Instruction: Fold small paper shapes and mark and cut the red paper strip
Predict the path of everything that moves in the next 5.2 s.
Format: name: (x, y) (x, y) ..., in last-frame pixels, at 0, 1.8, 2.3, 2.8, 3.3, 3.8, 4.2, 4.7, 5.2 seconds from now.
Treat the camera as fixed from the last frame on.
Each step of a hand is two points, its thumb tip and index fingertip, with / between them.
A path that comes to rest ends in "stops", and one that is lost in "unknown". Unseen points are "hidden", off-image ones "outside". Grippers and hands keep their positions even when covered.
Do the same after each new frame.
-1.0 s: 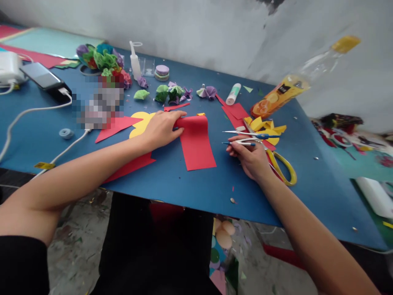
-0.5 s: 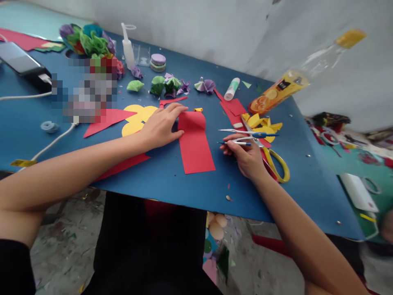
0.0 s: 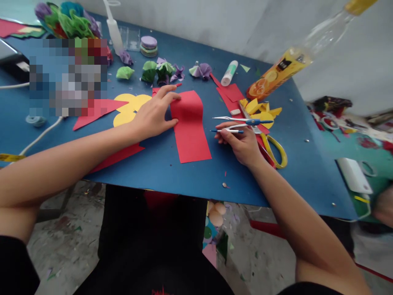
blue and silver drawing compass: (241, 125) (248, 121) (245, 122) (243, 123) (220, 125) (215, 139) (215, 142) (216, 146) (217, 148)
left hand: (175, 120)/(181, 99) (123, 178)/(117, 171) unknown
right hand: (220, 130)/(216, 129) (228, 123)/(222, 126) (230, 125)/(221, 126) (227, 128)/(222, 130) (201, 135)/(200, 136) (195, 139)/(193, 145) (196, 140)/(194, 149) (194, 144)/(193, 153) (193, 147)/(194, 154)

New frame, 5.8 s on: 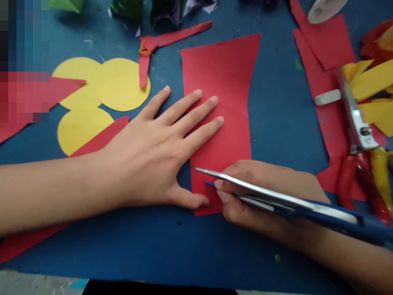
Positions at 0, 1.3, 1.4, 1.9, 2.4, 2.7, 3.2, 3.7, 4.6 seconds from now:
red paper strip: (220, 128) (221, 127) (221, 127) (221, 126) (220, 126) (219, 127) (221, 133) (228, 141) (222, 138)
blue and silver drawing compass: (289, 205) (288, 211) (289, 213) (289, 215) (290, 223) (294, 224) (339, 165) (338, 159) (289, 194)
left hand: (208, 196)/(224, 120) (209, 199)/(223, 120) (210, 201)/(225, 121) (207, 208)/(229, 129) (206, 210)/(230, 129) (207, 215)/(230, 131) (211, 208)/(225, 126) (205, 164)/(230, 129) (198, 153)/(226, 128)
right hand: (222, 178)/(224, 197) (221, 187)/(230, 207) (222, 187)/(229, 209) (222, 192)/(230, 212) (224, 191)/(229, 214) (224, 196)/(230, 216) (250, 168)/(252, 174) (263, 168)/(255, 164) (246, 188)/(241, 200)

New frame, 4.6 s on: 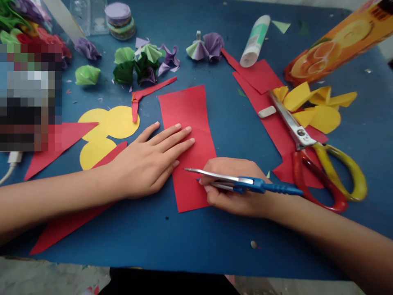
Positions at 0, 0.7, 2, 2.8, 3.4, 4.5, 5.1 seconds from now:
red paper strip: (189, 148) (190, 147) (190, 149) (163, 125) hidden (210, 210) (189, 195)
blue and silver drawing compass: (239, 183) (243, 189) (232, 125) (241, 121) stops
left hand: (175, 161)/(195, 141) (177, 160)/(195, 139) (167, 105)/(173, 91) unknown
right hand: (209, 181)/(207, 191) (205, 188)/(202, 197) (244, 123)/(229, 107) (268, 121)/(251, 91) (284, 111)/(274, 78) (304, 124)/(250, 98) (221, 153)/(200, 145)

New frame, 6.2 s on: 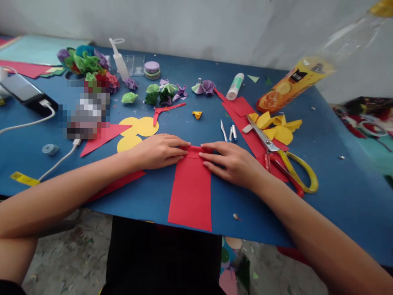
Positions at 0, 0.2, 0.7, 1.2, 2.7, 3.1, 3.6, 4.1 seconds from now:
left hand: (183, 156)/(186, 154) (182, 157)/(187, 154) (181, 158)/(186, 155) (181, 160)/(187, 156) (181, 155)/(180, 147) (182, 149)/(183, 145) (177, 135)/(176, 138) (177, 150)/(185, 143)
right hand: (206, 161)/(198, 156) (206, 161)/(198, 155) (205, 162)/(198, 155) (204, 163)/(197, 157) (209, 154)/(213, 155) (208, 157)/(207, 148) (212, 147)/(207, 147) (208, 154)/(203, 144)

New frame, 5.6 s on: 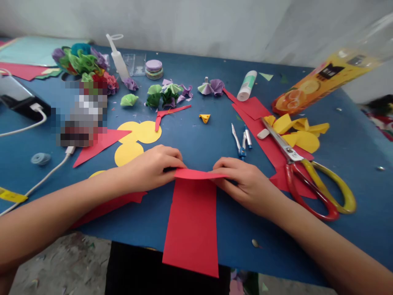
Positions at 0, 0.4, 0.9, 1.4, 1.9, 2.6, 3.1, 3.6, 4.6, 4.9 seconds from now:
red paper strip: (193, 220) (196, 218) (197, 222) (198, 226) (198, 229) (199, 228) (187, 208) (194, 212) (197, 214) (197, 212)
left hand: (180, 168)/(187, 173) (179, 166)/(187, 164) (181, 170)/(189, 174) (183, 181)/(190, 179) (184, 185)/(188, 182) (175, 190)/(186, 184) (178, 165)/(186, 152) (181, 159)/(185, 153) (180, 159)/(188, 153) (181, 159)/(189, 152)
right hand: (215, 174)/(208, 180) (212, 170)/(211, 177) (212, 176)/(205, 179) (213, 176)/(201, 177) (214, 179)/(195, 176) (223, 186)/(215, 184) (214, 172)/(214, 175) (212, 167)/(207, 163) (215, 164)/(203, 154) (213, 164)/(204, 149)

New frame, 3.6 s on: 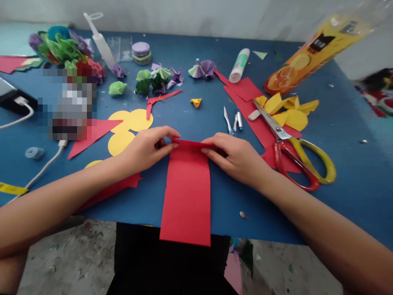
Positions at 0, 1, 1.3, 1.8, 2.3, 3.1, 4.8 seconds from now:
red paper strip: (188, 192) (191, 193) (191, 192) (192, 192) (193, 192) hidden outside
scissors with red and yellow handles: (287, 140) (287, 140) (287, 140) (287, 140) (292, 144) (333, 146) outside
left hand: (174, 144)/(178, 137) (173, 144)/(181, 137) (174, 144)/(181, 137) (180, 157)/(185, 148) (182, 165)/(187, 142) unknown
right hand: (204, 149)/(200, 146) (207, 146)/(196, 137) (205, 146)/(197, 133) (204, 148)/(198, 143) (299, 147)/(300, 140) (332, 171)/(343, 158) outside/(170, 279)

